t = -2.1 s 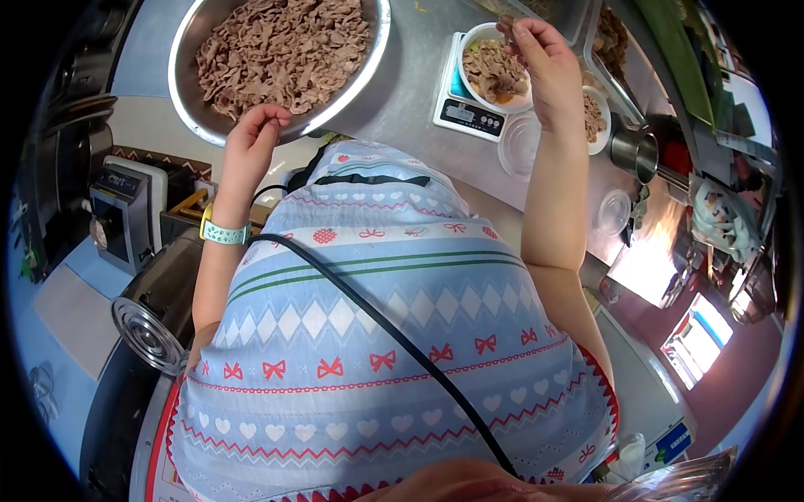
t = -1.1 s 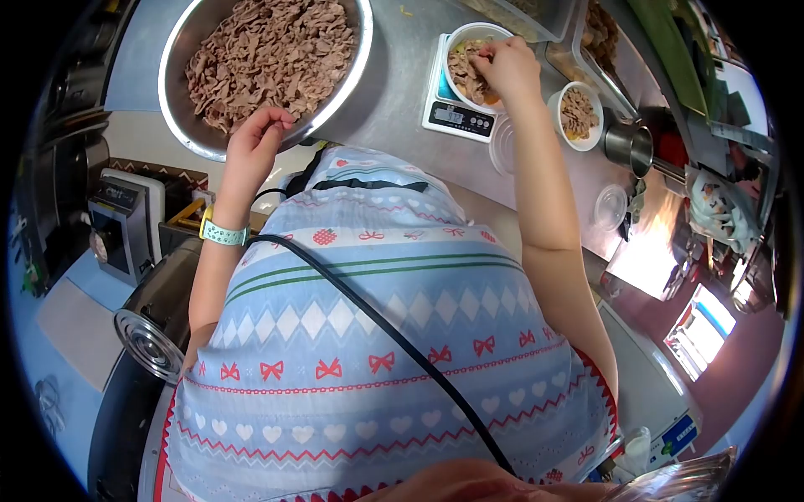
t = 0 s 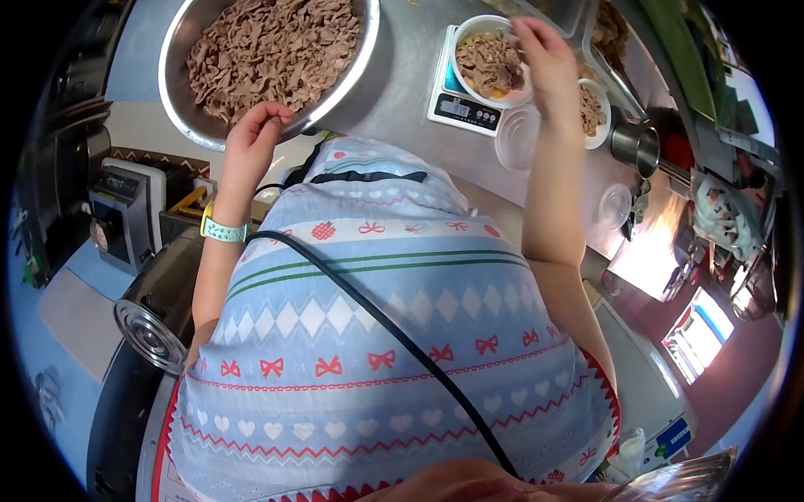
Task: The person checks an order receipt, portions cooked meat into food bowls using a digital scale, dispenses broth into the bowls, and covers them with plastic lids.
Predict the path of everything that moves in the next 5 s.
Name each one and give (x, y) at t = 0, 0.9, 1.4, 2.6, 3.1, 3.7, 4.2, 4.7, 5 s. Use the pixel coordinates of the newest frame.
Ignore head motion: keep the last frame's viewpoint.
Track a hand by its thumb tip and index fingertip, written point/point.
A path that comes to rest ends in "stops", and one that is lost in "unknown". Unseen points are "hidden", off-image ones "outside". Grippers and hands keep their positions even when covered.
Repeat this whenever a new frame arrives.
white bowl of sliced meat: (590, 113) (590, 113) (590, 113) (590, 113) (590, 113) (585, 120) (422, 304) (358, 300) (350, 296)
white bowl of sliced meat: (491, 61) (499, 63) (513, 65) (511, 66) (507, 62) (500, 60) (500, 60) hidden hidden
left hand: (276, 121)/(287, 115) (459, 104)/(473, 95) (498, 78)/(512, 69) (462, 72)/(455, 68) (483, 89)/(479, 88) (511, 241)/(510, 236) (425, 322)/(424, 317) (369, 304)/(371, 304) (363, 302)/(363, 298)
right hand: (520, 24)/(512, 23) (538, 79)/(532, 70) (523, 77)/(535, 61) (543, 92)/(541, 84) (607, 142)/(595, 115) (600, 144)/(591, 134) (444, 290)/(443, 289) (343, 299)/(357, 297) (338, 317)/(345, 316)

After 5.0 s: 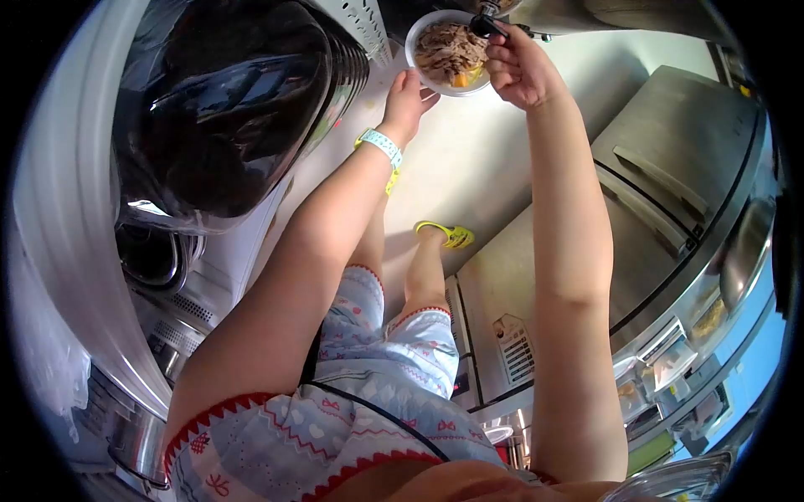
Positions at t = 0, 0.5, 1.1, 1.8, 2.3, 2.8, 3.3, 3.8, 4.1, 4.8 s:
left hand: (421, 72)/(424, 74) (416, 72)/(415, 73) (414, 72)/(417, 72) (419, 76)/(420, 75) (419, 78)/(418, 76) (423, 83)/(418, 72) (416, 76)/(410, 70) (415, 75)/(410, 69) (417, 78)/(418, 72) (410, 69)/(408, 69)
right hand: (496, 22)/(499, 41) (499, 92)/(493, 97) (492, 81)/(488, 87) (469, 99)/(464, 103) (463, 101)/(459, 105) (460, 98)/(457, 102) (462, 99)/(459, 102) (458, 98)/(455, 100) (485, 84)/(482, 87) (463, 92)/(460, 93)

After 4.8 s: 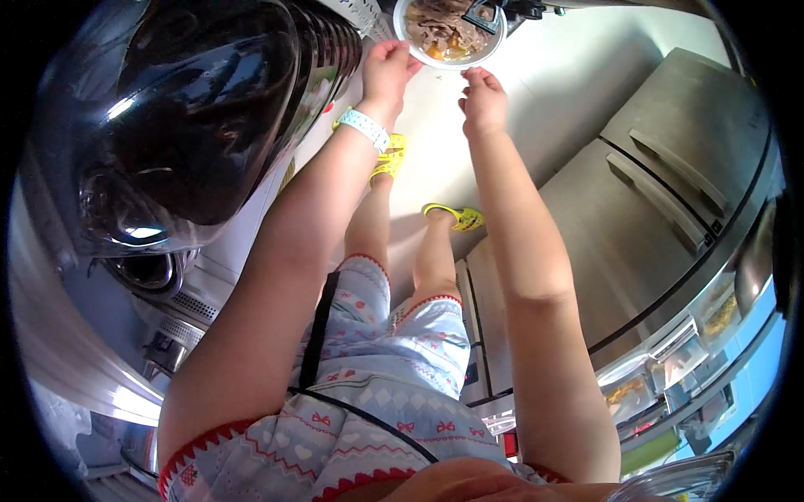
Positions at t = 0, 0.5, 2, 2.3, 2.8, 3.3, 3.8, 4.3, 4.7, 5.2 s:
white bowl of sliced meat: (450, 26) (450, 28) (445, 28) (444, 29) (444, 29) (450, 27) (450, 35) (487, 105) (614, 322) (595, 429)
left hand: (408, 44)/(406, 44) (409, 46)/(410, 45) (402, 38)/(407, 36) (402, 38)/(407, 36) (403, 39)/(405, 35) (403, 37)/(401, 34) (403, 38)/(399, 33) (423, 102)/(424, 92) (589, 299)/(592, 286) (606, 424)/(609, 417)
right hand: (469, 68)/(466, 69) (487, 59)/(485, 61) (489, 23)/(480, 29) (484, 19)/(479, 28) (485, 16)/(485, 29) (542, 17)/(530, 20) (500, 41)/(500, 40) (534, 137)/(531, 131) (610, 347)/(610, 337) (575, 437)/(577, 430)

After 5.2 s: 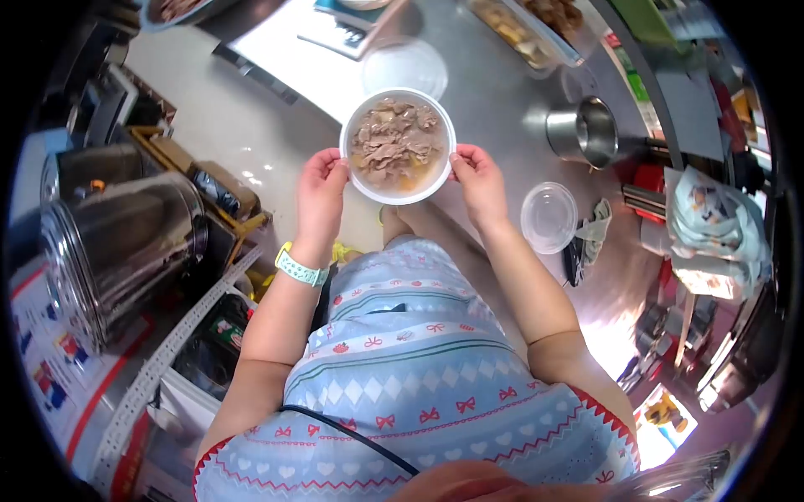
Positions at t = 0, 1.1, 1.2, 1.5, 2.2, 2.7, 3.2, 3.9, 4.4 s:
white bowl of sliced meat: (397, 146) (514, 143) stops
clear round plastic lid: (404, 69) (397, 85) (406, 83) (483, 117) (506, 143) (515, 143) (516, 142) (511, 142) (503, 145)
left hand: (345, 161)/(346, 153) (397, 123)/(408, 113) (403, 117)/(417, 105) (450, 104)/(450, 97) (487, 127)/(497, 103) (517, 157)/(524, 117) (528, 190)/(538, 125) (513, 185)/(531, 134) (480, 160)/(479, 154)
right hand: (453, 154)/(450, 148) (556, 196)/(555, 182) (555, 193)/(553, 180) (542, 155)/(555, 136) (548, 164)/(553, 147) (549, 139)/(552, 115) (531, 144)/(542, 115) (519, 184)/(553, 145) (524, 178)/(520, 169)

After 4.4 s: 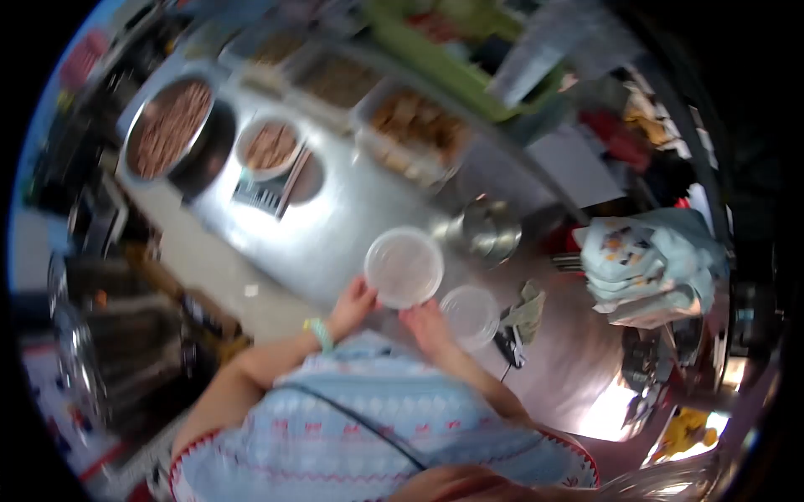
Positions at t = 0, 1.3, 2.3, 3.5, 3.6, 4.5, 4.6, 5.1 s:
white bowl of sliced meat: (403, 269) (397, 259) (394, 255) (394, 256) (392, 249) (346, 224) (346, 224) hidden
white bowl of sliced meat: (269, 147) (269, 147) (269, 147) (269, 147) (269, 147) (206, 292) (205, 333) (209, 376)
clear round plastic lid: (403, 267) (397, 258) (395, 254) (393, 255) (391, 248) (343, 222) (343, 222) hidden
left hand: (376, 289)/(377, 284) (392, 218)/(391, 217) (389, 216)/(390, 221) (373, 219)/(378, 221) (369, 215)/(373, 217) (196, 321)/(198, 321) (200, 358)/(201, 358) (216, 388)/(218, 389)
right hand: (417, 296)/(414, 287) (421, 230)/(420, 228) (430, 251)/(424, 249) (430, 256)/(427, 249) (421, 268)/(417, 266) (262, 284)/(263, 290) (232, 302)/(235, 309) (165, 374)/(178, 384)

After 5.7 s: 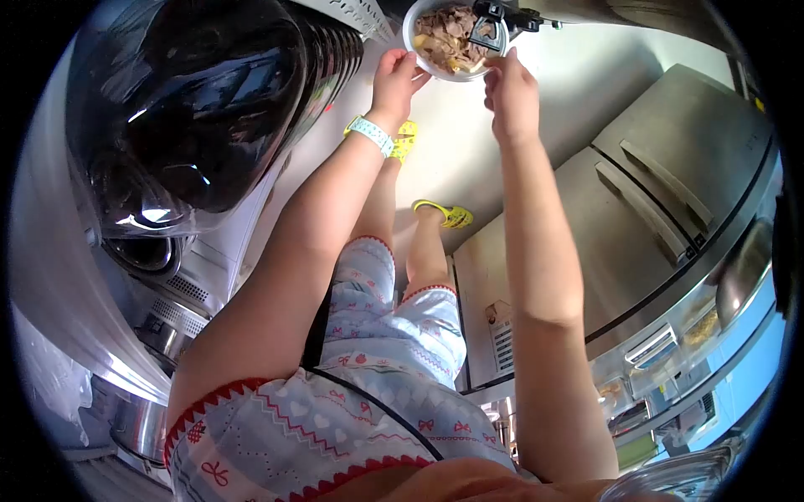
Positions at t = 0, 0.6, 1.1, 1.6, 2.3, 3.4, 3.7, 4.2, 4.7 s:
left hand: (412, 55)/(413, 54) (413, 55)/(414, 57) (421, 68)/(423, 69) (422, 67)/(421, 66) (407, 55)/(410, 56) (423, 66)/(423, 66) (415, 58)/(414, 57) (425, 68)/(425, 65) (414, 56)/(415, 57)
right hand: (510, 51)/(485, 65) (471, 86)/(466, 85) (489, 68)/(485, 69) (467, 75)/(467, 80) (477, 73)/(473, 75) (486, 75)/(483, 76) (470, 76)/(468, 79) (479, 78)/(477, 79) (489, 70)/(486, 72)

